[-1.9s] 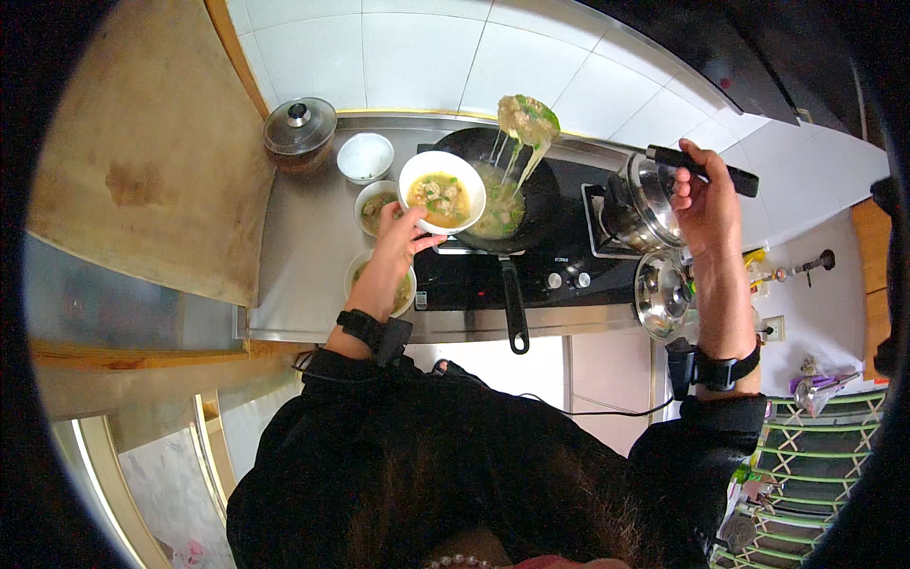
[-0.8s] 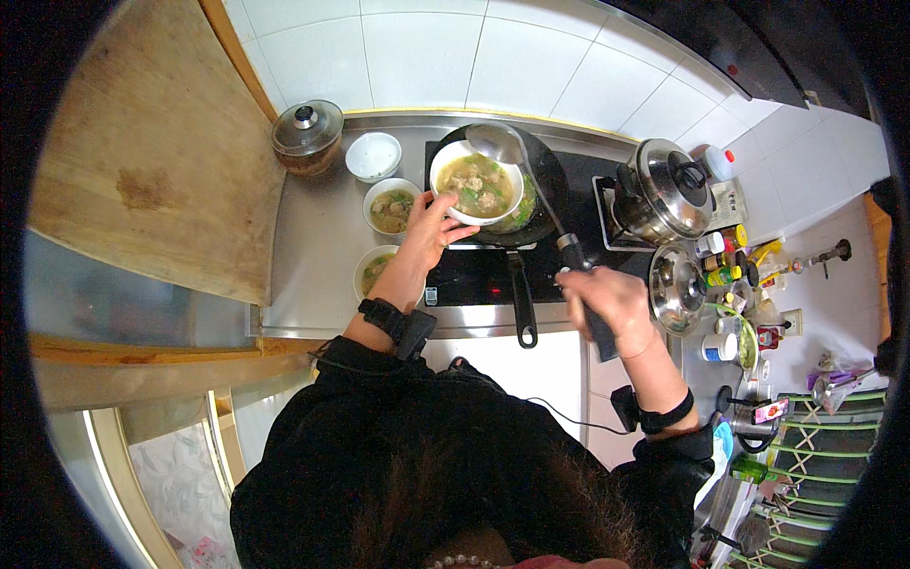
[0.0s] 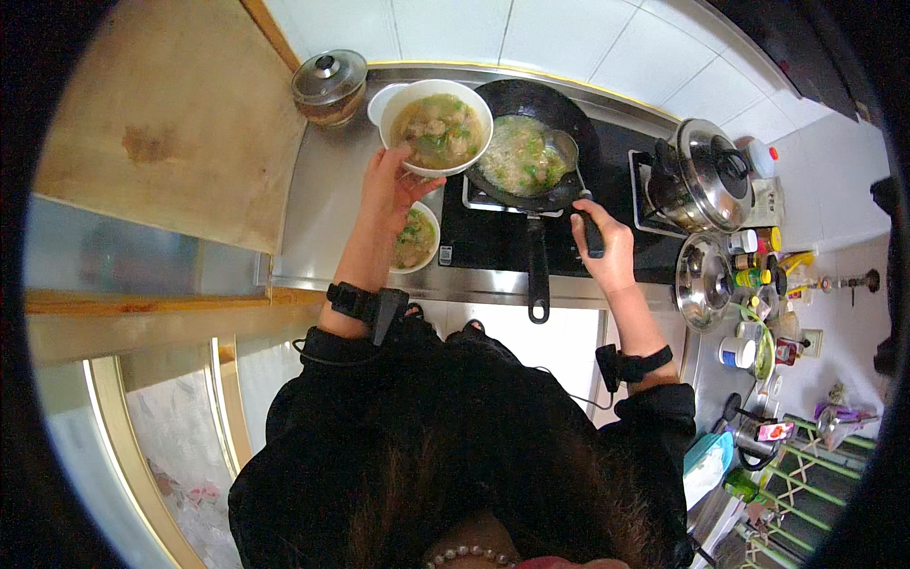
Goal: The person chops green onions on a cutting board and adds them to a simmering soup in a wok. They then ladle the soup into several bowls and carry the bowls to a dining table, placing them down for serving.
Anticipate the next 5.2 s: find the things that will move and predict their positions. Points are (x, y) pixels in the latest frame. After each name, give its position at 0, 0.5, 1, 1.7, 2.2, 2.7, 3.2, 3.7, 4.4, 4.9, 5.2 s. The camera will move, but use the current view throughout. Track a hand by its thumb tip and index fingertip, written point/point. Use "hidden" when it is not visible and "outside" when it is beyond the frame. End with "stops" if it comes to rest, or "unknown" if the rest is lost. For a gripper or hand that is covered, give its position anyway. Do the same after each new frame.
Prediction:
steel ladle with black handle: (582, 182) (568, 177) (585, 156) (607, 133) (507, 146) (441, 139) (451, 111) (432, 167) (478, 169) (584, 164) (556, 174)
white soup bowl: (437, 128) (386, 137) (386, 129) (448, 147) (446, 159) (381, 165) (359, 170) (355, 189) (364, 192) (351, 189) (351, 189)
left hand: (406, 147)/(409, 146) (355, 158)/(367, 152) (358, 153)/(365, 150) (421, 164)/(420, 160) (418, 176)/(419, 170) (365, 187)/(363, 182) (345, 195)/(345, 186) (343, 215)/(344, 206) (358, 218)/(358, 210) (361, 214)/(361, 209) (377, 222)/(378, 208)
right hand: (579, 217)/(580, 206) (606, 178)/(596, 175) (658, 166)/(645, 162) (695, 150)/(675, 145) (597, 155)/(578, 154) (528, 128)/(515, 130) (541, 113)/(529, 111) (450, 205)/(451, 194) (534, 206)/(529, 198) (588, 194)/(588, 190) (578, 186)/(573, 183)

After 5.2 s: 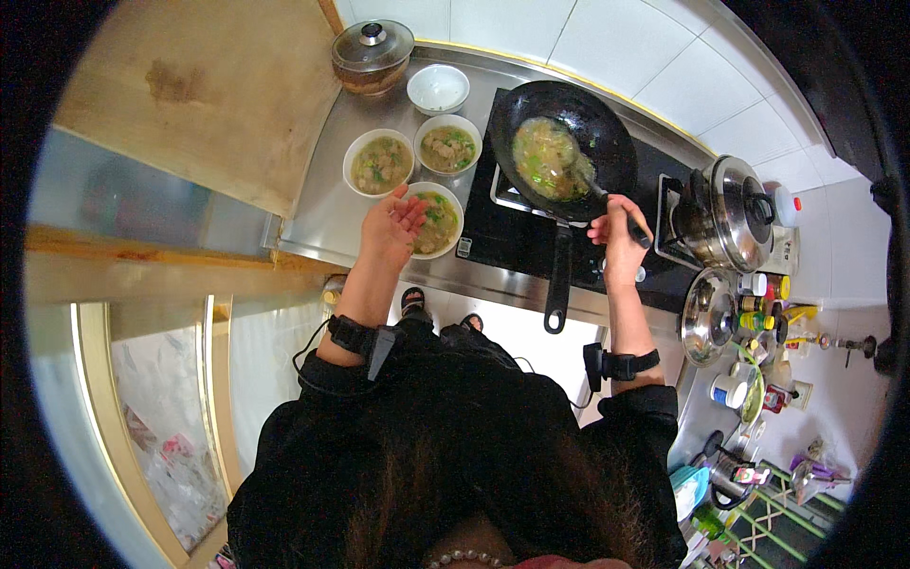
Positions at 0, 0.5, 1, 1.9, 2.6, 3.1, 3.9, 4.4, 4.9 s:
steel ladle with black handle: (593, 186) (616, 179) (618, 171) (462, 162) (608, 190) (587, 201) (616, 195) (572, 207) (454, 257)
left hand: (402, 201)/(404, 187) (398, 212)/(399, 195) (373, 198)/(377, 179) (341, 202)/(345, 187) (390, 193)/(397, 177) (405, 203)/(409, 184) (379, 196)/(381, 179) (363, 200)/(368, 184) (347, 207)/(352, 191)
right hand: (613, 202)/(607, 198) (665, 187)/(654, 182) (677, 182)/(665, 178) (464, 204)/(464, 193) (626, 217)/(622, 211) (613, 217)/(607, 211) (671, 213)/(659, 207) (658, 245)/(641, 232) (461, 317)/(457, 306)

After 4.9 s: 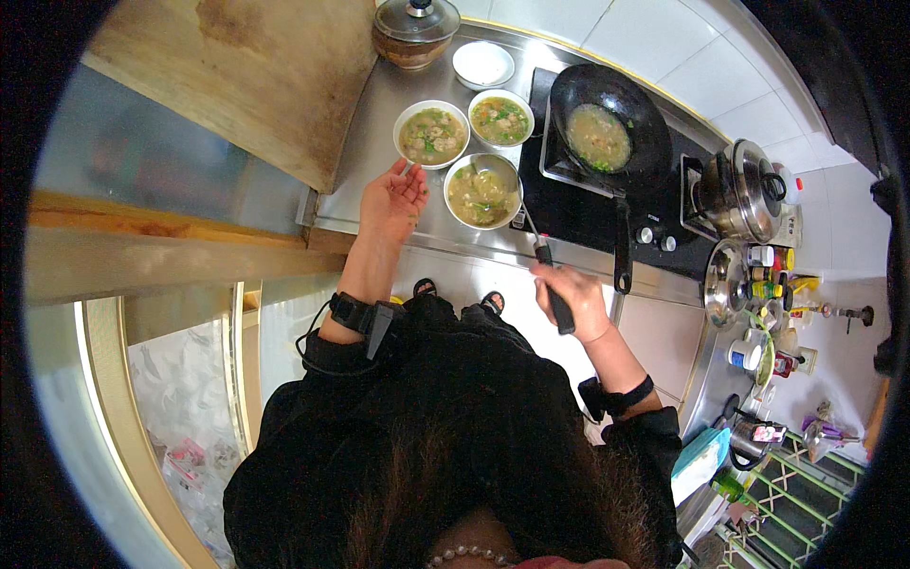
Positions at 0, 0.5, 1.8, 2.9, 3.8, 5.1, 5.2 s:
steel ladle with black handle: (530, 225) (628, 194) (657, 157) (472, 146) (531, 164) (553, 176) (553, 176)
left hand: (402, 178)/(403, 162) (436, 172)/(436, 157) (452, 175)/(449, 157) (378, 184)/(379, 168) (425, 162)/(433, 168) (430, 104)/(436, 95) (430, 102)/(437, 89)
right hand: (537, 283)/(537, 272) (653, 247)/(648, 238) (698, 170)/(686, 165) (489, 190)/(487, 181) (560, 211)/(557, 198) (592, 231)/(587, 220) (591, 231)/(586, 219)

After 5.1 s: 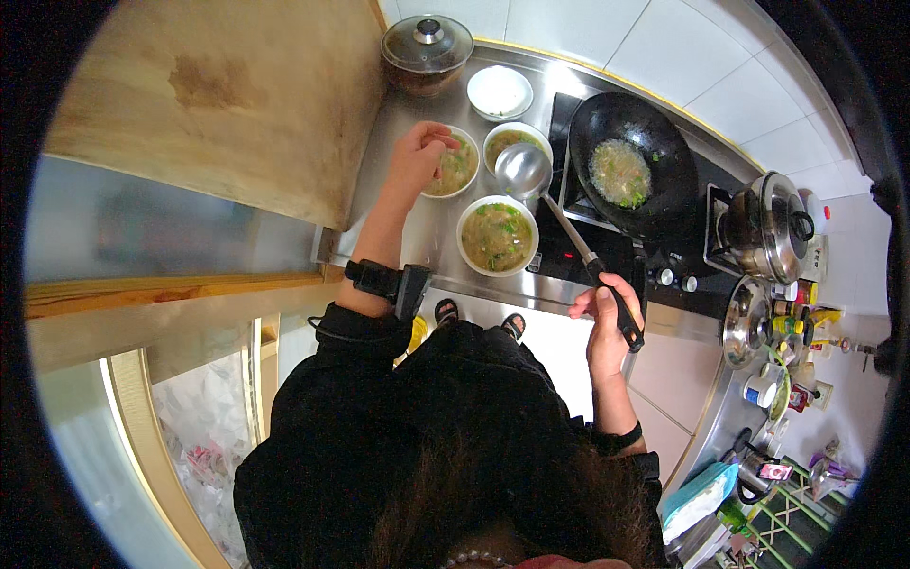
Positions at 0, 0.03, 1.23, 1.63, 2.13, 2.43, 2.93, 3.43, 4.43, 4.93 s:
steel ladle with black handle: (567, 228) (568, 228) (667, 237) (694, 203) (692, 197) (697, 192) (616, 209) (556, 173) (527, 106) (474, 165)
black wok: (633, 166) (633, 166) (633, 166) (633, 169) (643, 176) (638, 162) (546, 164) (411, 193) (389, 323) (373, 327)
left hand: (441, 144)/(448, 133) (441, 142)/(449, 127) (528, 185)/(529, 177) (625, 264)/(631, 272) (625, 284)/(617, 287) (610, 292)/(602, 290) (539, 310)/(529, 307) (445, 336)/(437, 333) (460, 398)/(454, 398) (451, 405)/(443, 407)
right hand: (605, 290)/(601, 275) (603, 290)/(599, 275) (689, 295)/(684, 281) (691, 237)/(689, 229) (692, 236)/(691, 226) (699, 241)/(699, 231) (675, 208)/(661, 204) (636, 158)/(617, 155) (577, 70)/(564, 73) (530, 208)/(510, 201)

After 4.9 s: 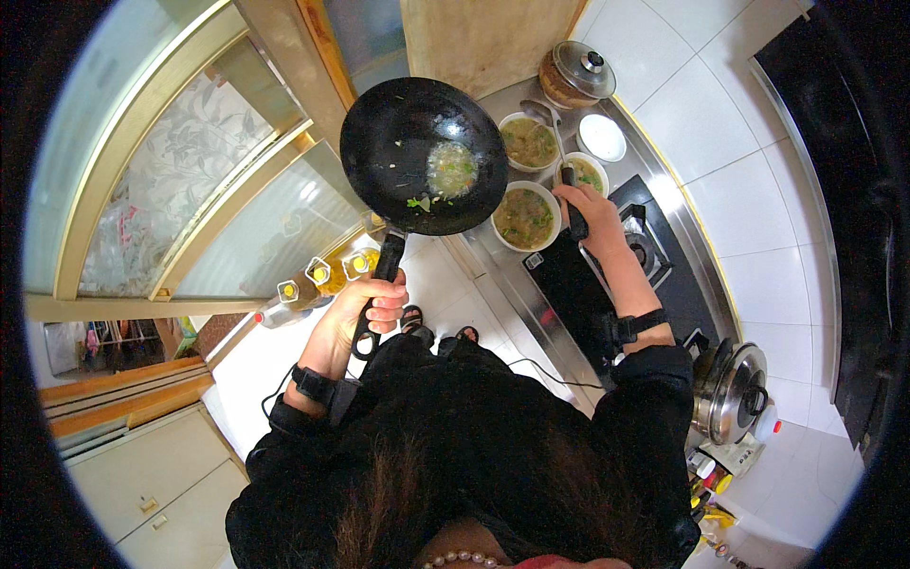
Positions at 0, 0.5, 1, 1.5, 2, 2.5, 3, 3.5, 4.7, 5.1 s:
steel ladle with black handle: (559, 148) (489, 178) (487, 240) (501, 250) (518, 229) (526, 223) (543, 233) (543, 253) (546, 269) (535, 264)
black wok: (424, 156) (436, 151) (470, 158) (505, 166) (519, 168) (516, 161) (519, 155) (520, 163) (516, 158) (513, 154)
left hand: (399, 288)/(391, 285) (399, 293)/(393, 286) (410, 285)/(401, 273) (422, 279)/(413, 267) (420, 273)/(411, 262) (419, 267)/(408, 259) (420, 268)/(412, 257) (423, 274)/(413, 263) (426, 261)/(416, 252) (429, 258)/(419, 251)
right hand: (570, 208)/(563, 189) (510, 266)/(506, 250) (495, 324)/(507, 309) (492, 333)/(482, 322) (508, 325)/(518, 284) (541, 310)/(551, 266) (545, 310)/(557, 267) (552, 323)/(559, 284) (540, 341)/(557, 307) (537, 347)/(550, 311)

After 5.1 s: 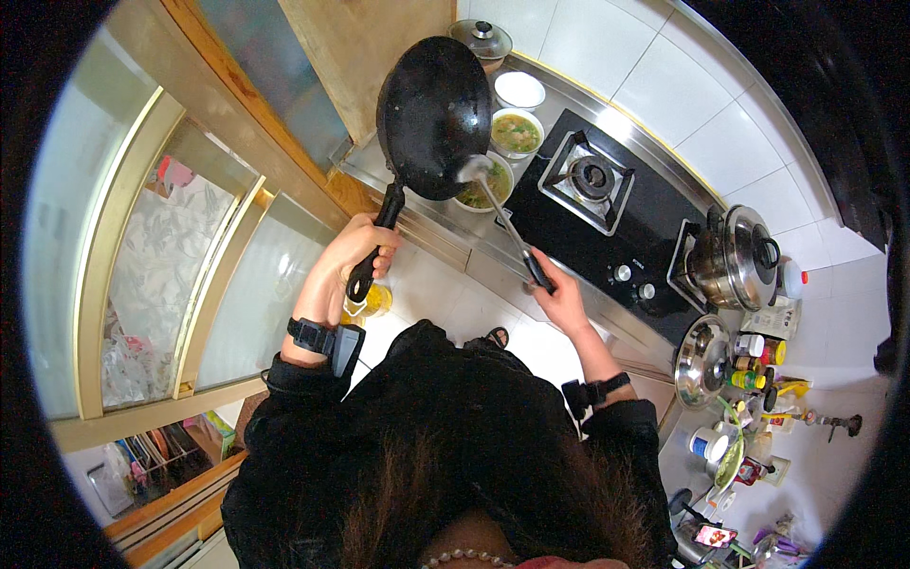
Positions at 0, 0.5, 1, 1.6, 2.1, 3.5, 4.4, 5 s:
steel ladle with black handle: (503, 216) (533, 219) (639, 199) (648, 197) (626, 209) stops
black wok: (434, 119) (440, 115) (576, 135) (621, 162) (614, 166) stops
large white soup bowl: (482, 182) (482, 182) (482, 182) (482, 182) (482, 182) (484, 202) (458, 220) (282, 383)
left hand: (402, 239)/(392, 236) (419, 244)/(405, 240) (537, 224)/(536, 225) (586, 234)/(584, 234) (576, 240)/(575, 242) (450, 181)/(454, 185) (412, 208)/(421, 207) (262, 425)/(259, 402)
right hand: (538, 289)/(534, 251) (573, 290)/(568, 252) (651, 269)/(652, 227) (667, 245)/(654, 226) (649, 236)/(633, 228) (482, 242)/(526, 201) (460, 258)/(493, 196) (311, 414)/(266, 346)

